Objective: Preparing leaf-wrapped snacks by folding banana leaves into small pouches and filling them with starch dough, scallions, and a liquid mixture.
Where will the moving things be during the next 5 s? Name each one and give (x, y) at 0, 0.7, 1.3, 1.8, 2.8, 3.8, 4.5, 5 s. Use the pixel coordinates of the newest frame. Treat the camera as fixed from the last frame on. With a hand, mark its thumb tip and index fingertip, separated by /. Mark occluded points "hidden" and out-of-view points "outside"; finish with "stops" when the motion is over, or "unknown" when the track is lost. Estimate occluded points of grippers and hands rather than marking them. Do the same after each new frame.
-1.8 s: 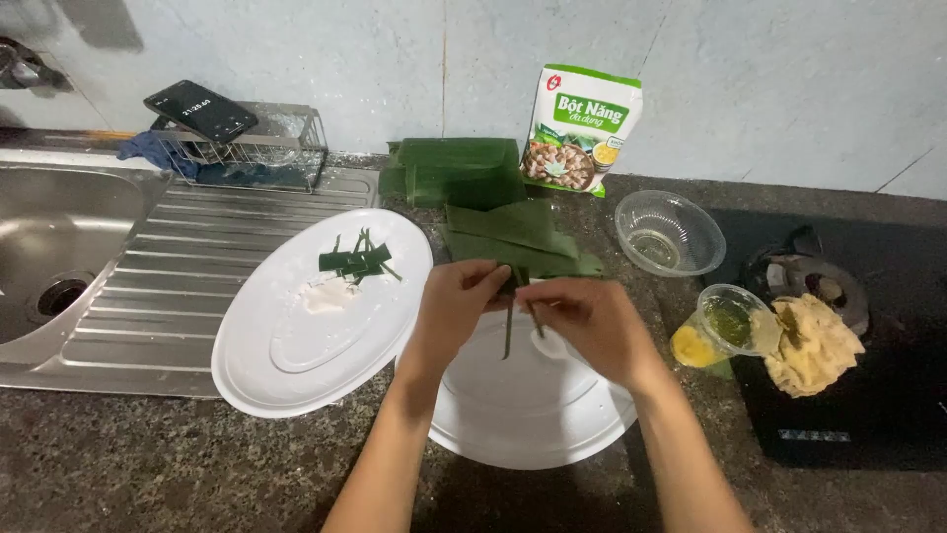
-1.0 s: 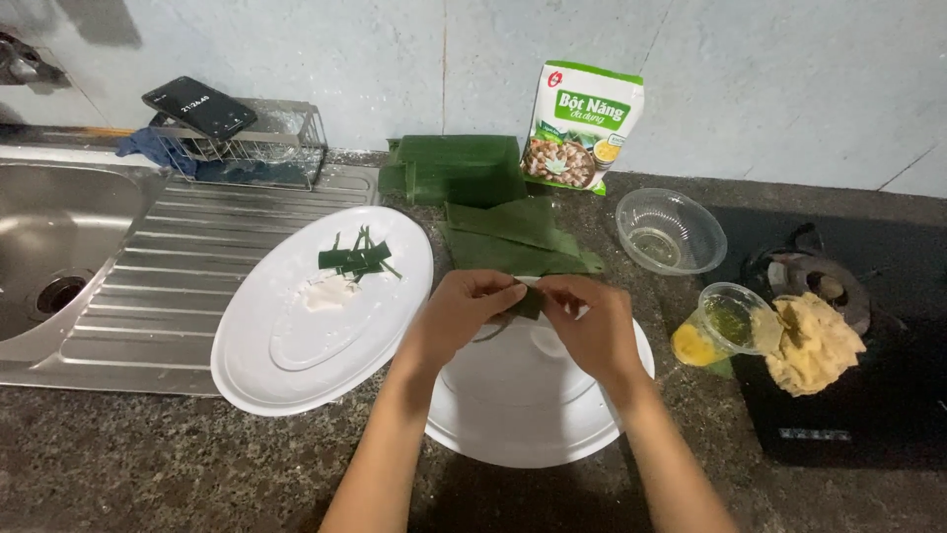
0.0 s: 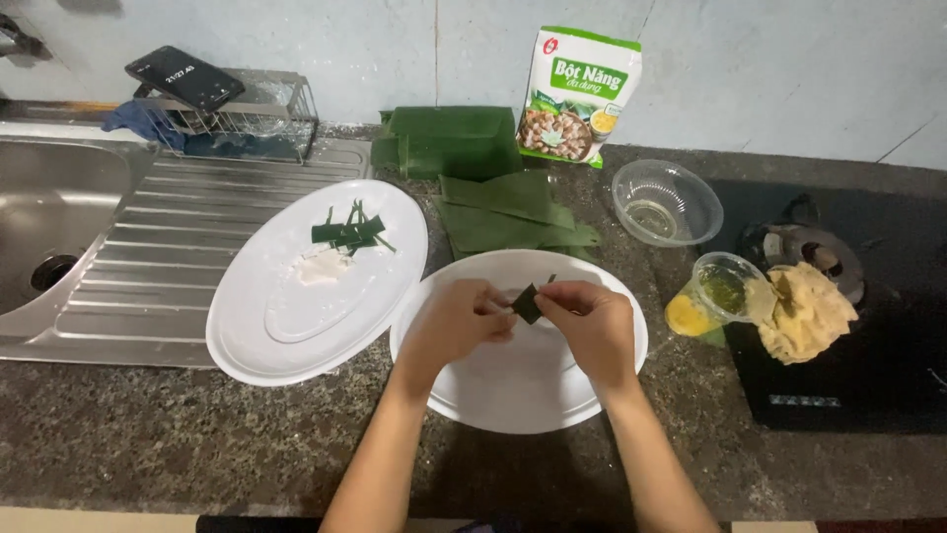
small folded banana leaf packet: (527, 303) (522, 340) (521, 349) (524, 352) (522, 353) (522, 357) (525, 354) (527, 351)
left hand: (518, 320)/(512, 306) (523, 330)/(514, 335) (522, 335)/(526, 334) (524, 335)/(527, 333) (525, 345)/(529, 341) (516, 344)/(519, 343) stops
right hand: (538, 302)/(540, 288) (530, 334)/(528, 325) (539, 332)/(529, 327) (538, 335)/(531, 330) (525, 352)/(527, 341) (521, 350)/(517, 330) (535, 333)/(521, 323) (546, 337)/(533, 337)

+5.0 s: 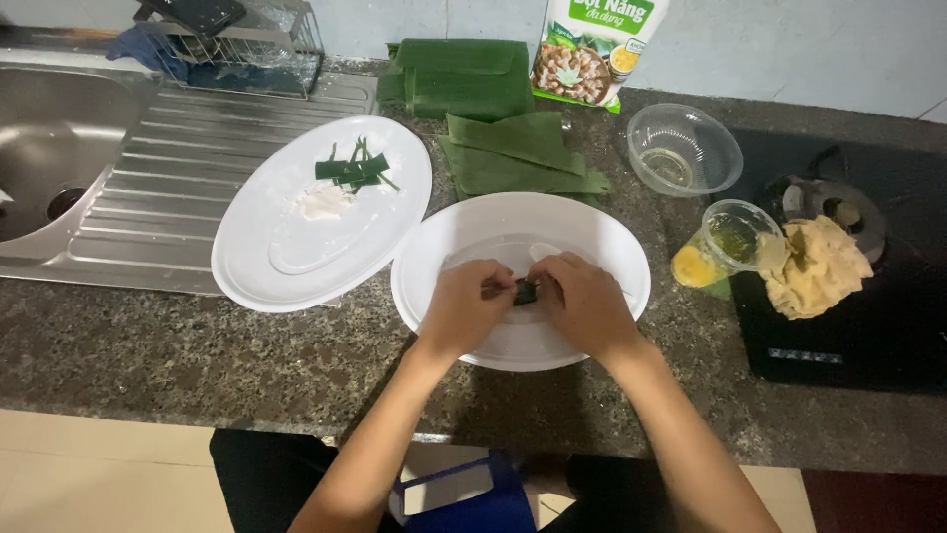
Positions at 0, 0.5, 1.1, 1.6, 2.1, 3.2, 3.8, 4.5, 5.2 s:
left hand: (517, 289)/(515, 287) (500, 291)/(500, 290) (497, 292)/(496, 294) (502, 289)/(496, 291) (502, 287)/(496, 291) (514, 311)/(507, 292) (523, 292)/(526, 276) (517, 283)/(526, 283) (510, 299)/(508, 286)
right hand: (545, 278)/(532, 279) (546, 285)/(531, 284) (551, 294)/(527, 300) (542, 304)/(521, 304) (538, 307)/(520, 301) (540, 305)/(520, 304) (563, 280)/(555, 273) (567, 278)/(550, 275) (542, 286)/(534, 291)

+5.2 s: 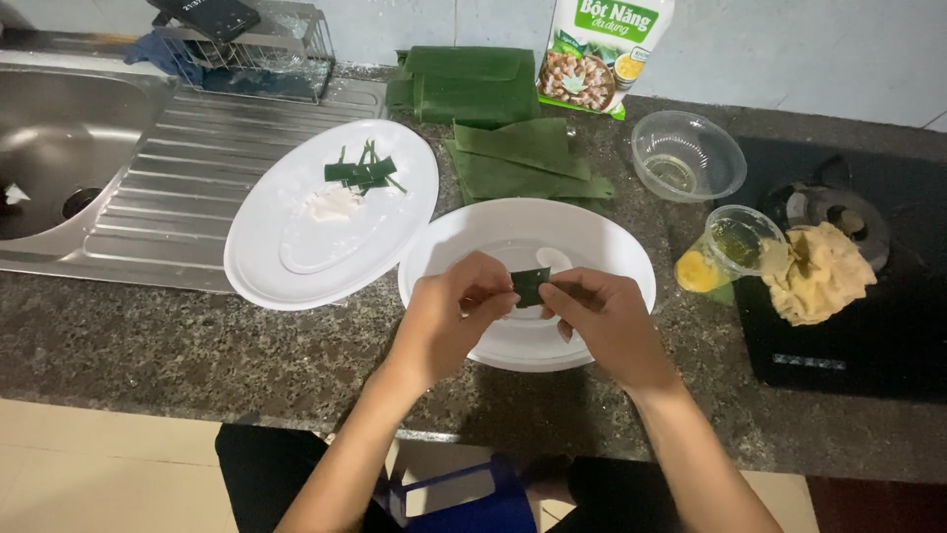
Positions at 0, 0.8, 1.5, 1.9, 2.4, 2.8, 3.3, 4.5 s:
small folded banana leaf packet: (528, 287) (523, 298) (521, 296) (522, 297) (522, 298) (511, 300) (473, 245) (355, 164)
left hand: (513, 299)/(511, 286) (502, 308)/(511, 308) (502, 299)/(503, 308) (504, 300)/(504, 309) (524, 310)/(499, 287) (505, 301)/(487, 277) (481, 246)/(451, 224) (351, 171)/(358, 148)
right hand: (544, 287)/(536, 291) (543, 291)/(534, 300) (540, 299)/(533, 313) (535, 298)/(526, 313) (530, 306)/(526, 319) (521, 304)/(516, 319) (486, 255)/(482, 261) (515, 222)/(513, 212)

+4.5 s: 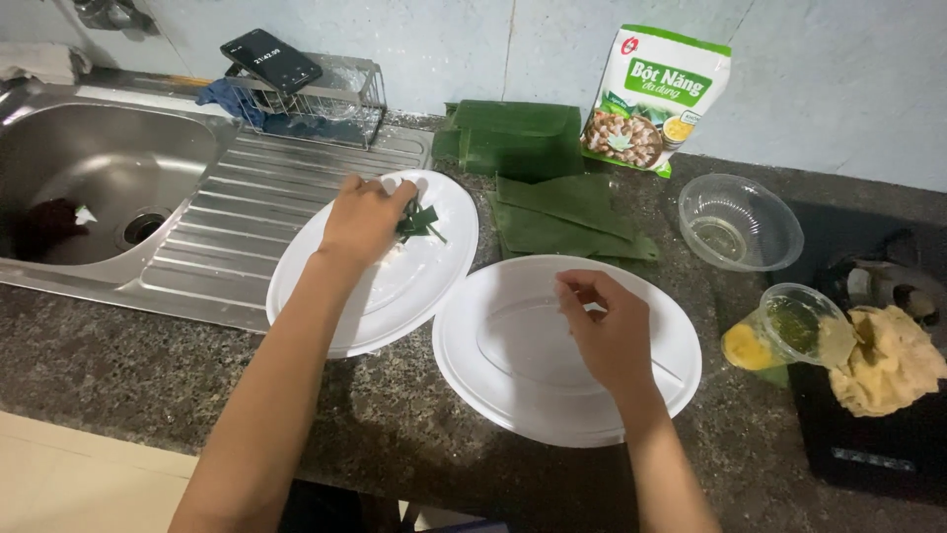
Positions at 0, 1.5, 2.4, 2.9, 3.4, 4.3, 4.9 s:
white oval plate with dough and packets: (373, 264) (373, 264) (373, 264) (373, 264) (360, 263) (318, 236) (318, 236)
white oval plate: (567, 351) (567, 351) (567, 351) (567, 351) (524, 346) (440, 334) (440, 334)
white plastic spoon: (660, 367) (660, 367) (614, 356) (669, 350) (632, 325) (740, 209) (742, 212)
banana leaf strip: hidden (543, 208) (486, 280) (415, 351) (394, 344) (399, 327) (410, 324)
left hand: (398, 220)/(406, 199) (566, 248)/(564, 221) (474, 265)/(472, 239) (417, 362)/(419, 378) (397, 352)/(408, 344) (372, 331)/(384, 342) (390, 343)/(384, 319)
right hand: (561, 290)/(559, 278) (657, 264)/(650, 260) (620, 352)/(612, 332) (668, 346)/(671, 332) (626, 324)/(632, 302) (766, 221)/(751, 210) (786, 206)/(788, 217)

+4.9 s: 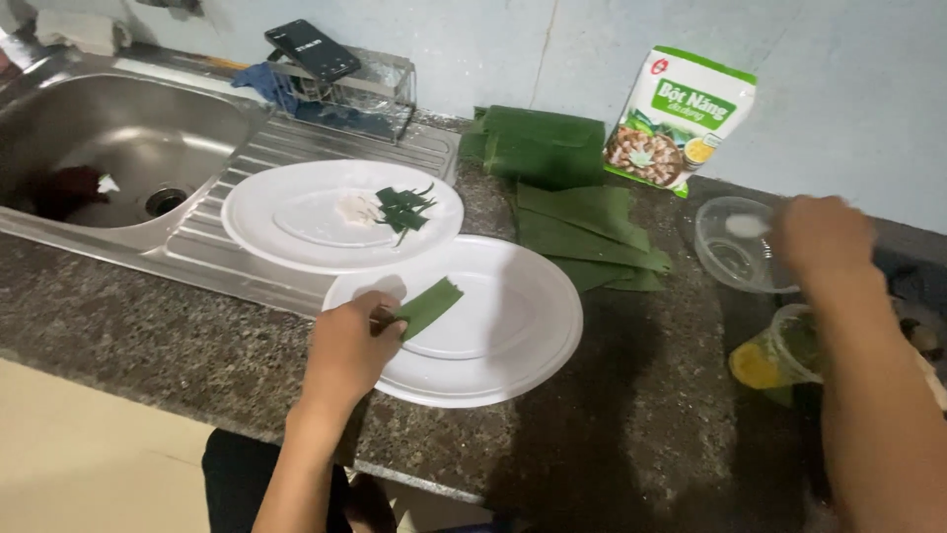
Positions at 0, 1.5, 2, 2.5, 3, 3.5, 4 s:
white oval plate with dough and packets: (342, 216) (342, 216) (342, 216) (343, 217) (243, 242) (240, 262) (259, 259)
white plastic spoon: (755, 227) (450, 309) (441, 318) (443, 266) (461, 311) (467, 289) (230, 250)
banana leaf strip: (423, 309) (405, 326) (403, 324) (376, 332) stops
left hand: (401, 327)/(397, 304) (390, 319)/(394, 313) (390, 317)/(394, 311) (254, 241)/(205, 234) (211, 305)/(124, 288) (219, 340)/(163, 331) (196, 290)/(202, 274)
right hand: (793, 229)/(794, 241) (479, 309)/(490, 324) (473, 319)/(480, 335) (470, 285)/(466, 275) (491, 316)/(482, 308) (502, 305)/(489, 289) (272, 268)/(243, 252)

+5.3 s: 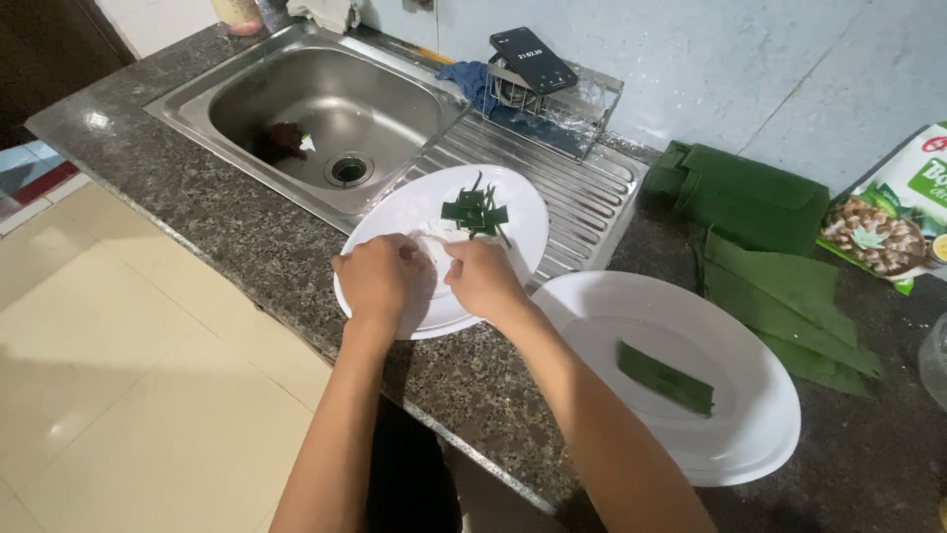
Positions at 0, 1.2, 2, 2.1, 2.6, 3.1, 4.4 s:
white oval plate with dough and packets: (441, 252) (438, 255) (502, 243) (510, 241) (546, 245) stops
white oval plate: (663, 378) (663, 378) (584, 392) (573, 395) stops
white plastic spoon: (434, 243) (797, 362) (689, 353) (683, 358) (715, 328) (577, 323) hidden
small piece of white dough: (416, 255) (423, 255) (464, 268) (472, 264) (489, 253) (536, 331) (601, 359)
left hand: (409, 269)/(417, 252) (420, 264)/(416, 261) (463, 277)/(461, 268) (470, 273)/(470, 261) (487, 254)/(492, 249) (529, 328)/(537, 317) (612, 361)/(596, 357)
right hand: (455, 269)/(442, 254) (823, 385)/(802, 383) (712, 367)/(697, 359) (707, 369)/(691, 361) (739, 352)/(726, 336) (590, 327)/(588, 321) (600, 370)/(605, 361)

